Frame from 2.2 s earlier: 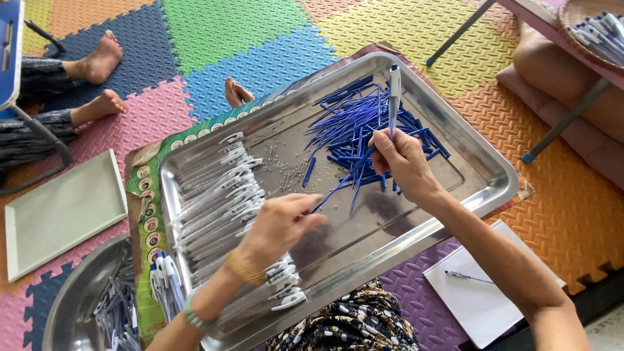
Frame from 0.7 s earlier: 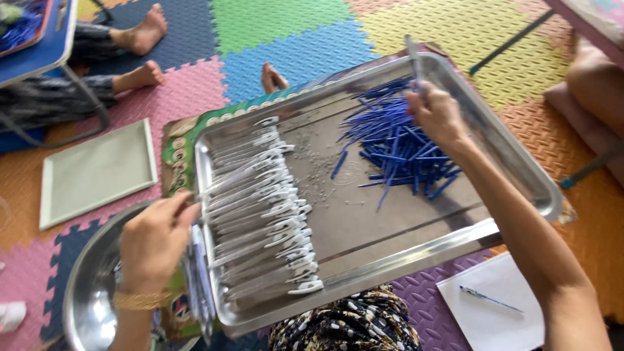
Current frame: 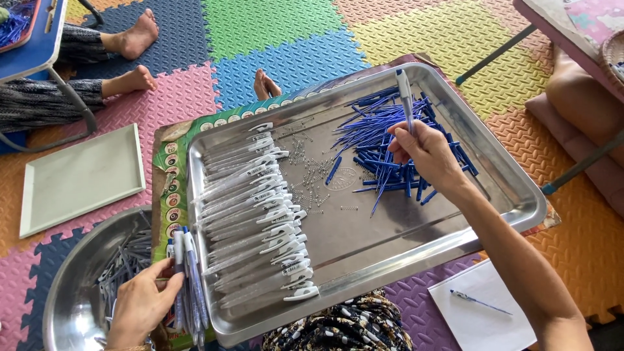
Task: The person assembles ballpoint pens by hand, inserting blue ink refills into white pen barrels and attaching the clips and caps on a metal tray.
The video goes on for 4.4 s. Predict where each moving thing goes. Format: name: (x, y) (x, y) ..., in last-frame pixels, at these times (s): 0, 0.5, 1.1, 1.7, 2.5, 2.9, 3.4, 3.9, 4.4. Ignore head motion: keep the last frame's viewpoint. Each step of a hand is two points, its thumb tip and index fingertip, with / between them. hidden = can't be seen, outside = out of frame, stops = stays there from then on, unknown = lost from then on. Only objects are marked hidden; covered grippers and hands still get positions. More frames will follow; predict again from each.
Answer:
white and blue ballpoint pen: (408, 109) (422, 147) (363, 194) (366, 201) (360, 159) (386, 110) (410, 148) (387, 117) (383, 128)
clear pen with white clip: (178, 268) (184, 262) (295, 233) (295, 234) (302, 241) (306, 271) (296, 262) (260, 192) (233, 164)
blue pen plunger tube: hidden hidden (286, 187) (290, 187) (314, 192) (355, 165) hidden hidden hidden
thin blue ink refill: hidden hidden hidden hidden hidden (336, 201) (337, 187) hidden hidden
left hand: (181, 273)/(170, 258) (192, 262)/(198, 245) (299, 235)/(302, 206) (304, 237)/(301, 204) (313, 239)/(317, 210) (317, 266)/(324, 212) (309, 256)/(320, 206) (275, 189)/(281, 188) (243, 163)/(253, 152)
right hand: (400, 132)/(390, 135) (397, 157)/(379, 170) (304, 216)/(312, 209) (305, 219)/(314, 211) (326, 180)/(316, 187) (367, 129)/(361, 154) (387, 161)/(381, 160) (369, 132)/(363, 137) (367, 137)/(359, 141)

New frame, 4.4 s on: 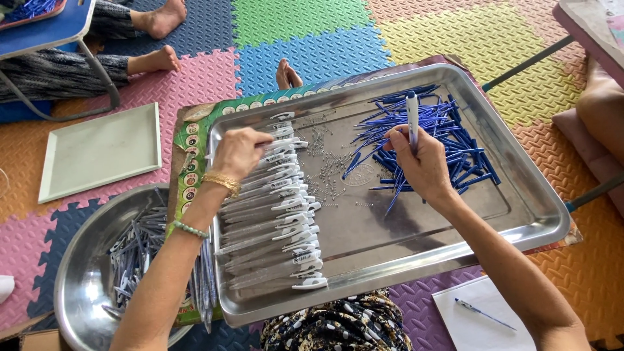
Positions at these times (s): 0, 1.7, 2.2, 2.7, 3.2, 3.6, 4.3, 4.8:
white and blue ballpoint pen: (413, 127) outside hidden hidden hidden outside (585, 191) (447, 254)
steel tray of pen parts: (375, 191) (375, 191) (375, 191) (384, 220) (492, 193) (587, 173) outside hidden
empty steel tray: hidden outside outside outside outside (571, 80) (388, 118) (352, 173)
left hand: (263, 150)/(275, 139) (197, 260)/(180, 245) (200, 233)/(191, 208) (220, 197)/(210, 205) (305, 165)/(300, 172) (404, 137)/(398, 143) (271, 157)/(295, 149) (253, 189)/(251, 191)
right hand: (396, 134)/(386, 137) outside unknown

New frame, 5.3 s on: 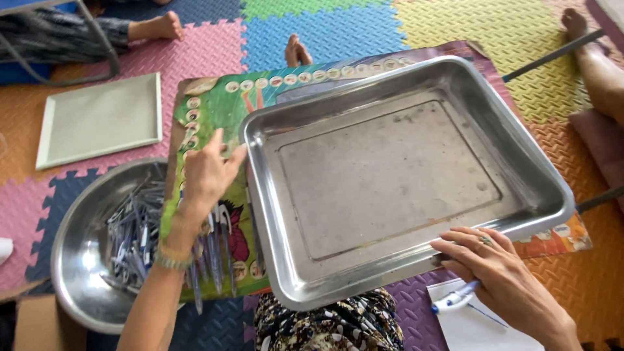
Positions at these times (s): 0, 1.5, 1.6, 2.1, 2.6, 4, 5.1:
white and blue ballpoint pen: (460, 294) (454, 220) (430, 211) (415, 225) (439, 175) (414, 210) (545, 125)
blue pen plunger tube: hidden (336, 167) (338, 169) (345, 175) (371, 183) (334, 174) (509, 186)
left hand: (245, 152)/(234, 155) (334, 214)/(333, 189) (336, 217)/(336, 191) (340, 222)/(335, 195) (341, 219)/(346, 196) (343, 221)/(339, 196) (323, 218)/(332, 200)
right hand: (449, 269)/(433, 247) (374, 222)/(363, 213) (359, 215)/(353, 204) (343, 214)/(350, 213) (370, 174)/(358, 161) (342, 209)/(351, 206) (504, 152)/(501, 177)

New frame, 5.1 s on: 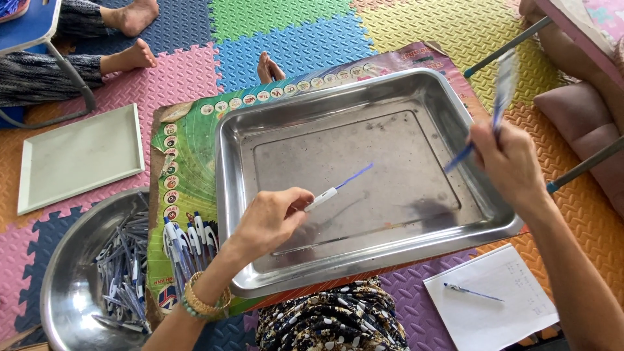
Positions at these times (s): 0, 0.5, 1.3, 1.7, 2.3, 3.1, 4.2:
white and blue ballpoint pen: (500, 102) (392, 165) (388, 131) (390, 128) (374, 128) (369, 189) (452, 169)
clear pen with white clip: (300, 212) (316, 184) (274, 132) (272, 137) stops
blue pen plunger tube: (460, 157) (428, 158) (376, 159) (376, 159) (376, 159) (372, 180) (440, 224)
thin blue ink refill: (353, 176) (375, 179) (369, 139) (366, 141) (383, 110) stops
left hand: (308, 217)/(315, 199) (316, 189)/(328, 180) (282, 132)/(287, 120) (340, 154)/(344, 150) (349, 137)/(352, 132) (202, 175)/(197, 162) (159, 247)/(159, 228)
right hand: (469, 133)/(469, 156) (393, 183)/(390, 184) (397, 136)/(400, 133) (392, 131)/(396, 129) (381, 140)/(382, 134) (390, 187)/(373, 180) (421, 187)/(406, 199)

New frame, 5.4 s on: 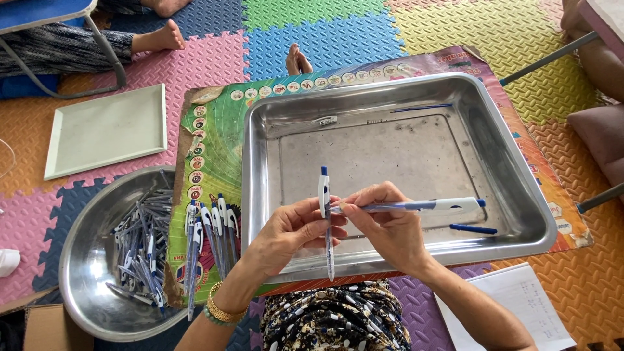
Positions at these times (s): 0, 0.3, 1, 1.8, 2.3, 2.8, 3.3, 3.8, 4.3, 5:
white and blue ballpoint pen: (409, 206) (410, 203) (428, 151) (480, 169) (454, 106) (430, 96) (442, 94) (318, 153) (332, 152) (404, 127)
clear pen with white clip: (328, 224) (331, 222) (338, 232) (320, 234) (327, 190) (305, 122) (288, 139) (305, 135) stops
blue pen plunger tube: (324, 171) (324, 170) (349, 176) (473, 213) (292, 187) stops
thin blue ink refill: hidden hidden hidden (375, 174) (404, 153) (416, 125) stops
left hand: (328, 224)/(341, 200) (334, 224)/(340, 195) (342, 231)/(352, 207) (324, 237)/(342, 213) (327, 194)/(347, 178) (312, 134)/(313, 131) (289, 139)/(297, 138) (289, 132)/(296, 128) (196, 227)/(187, 208) (196, 250)/(182, 238)
right hand: (342, 211)/(347, 204) (340, 209)/(346, 201) (375, 172)/(363, 176) (477, 191)/(477, 198) (426, 126)/(422, 146) (429, 112)/(436, 116) (439, 111)/(444, 107) (338, 152)/(332, 151) (352, 148)/(356, 147) (399, 161)/(398, 165)

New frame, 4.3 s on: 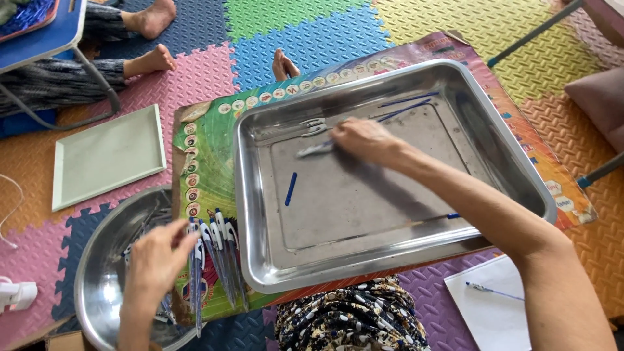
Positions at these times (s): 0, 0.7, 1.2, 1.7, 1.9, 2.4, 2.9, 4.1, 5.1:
white and blue ballpoint pen: (323, 148) (384, 115) (415, 159) (318, 147) (266, 158) (291, 129) (394, 147) (379, 201) (458, 161)
blue pen plunger tube: (291, 189) (291, 189) (291, 189) (291, 189) (285, 188) (277, 185) stops
clear pen with white clip: hidden (193, 256) (194, 256) (195, 251) (188, 251) (230, 239) (304, 224) (315, 234) (317, 211)
blue pen plunger tube: hidden hidden (189, 212) (197, 206) (183, 203) (206, 181) (288, 169) (316, 178) (458, 208)
left hand: (197, 235)/(186, 218) (199, 257)/(185, 248) (195, 255)/(186, 238) (199, 245)/(191, 234) (190, 242)/(187, 232) (227, 236)/(233, 207) (303, 219)/(310, 195) (318, 231)/(325, 206) (323, 214)/(338, 199)
right hand: (342, 142)/(346, 140) (383, 149)/(383, 152) (384, 183)/(378, 179) (329, 164)/(331, 163) (281, 170)/(282, 164) (304, 142)/(311, 142) (356, 155)/(343, 168) (337, 194)/(334, 200) (450, 181)/(467, 183)

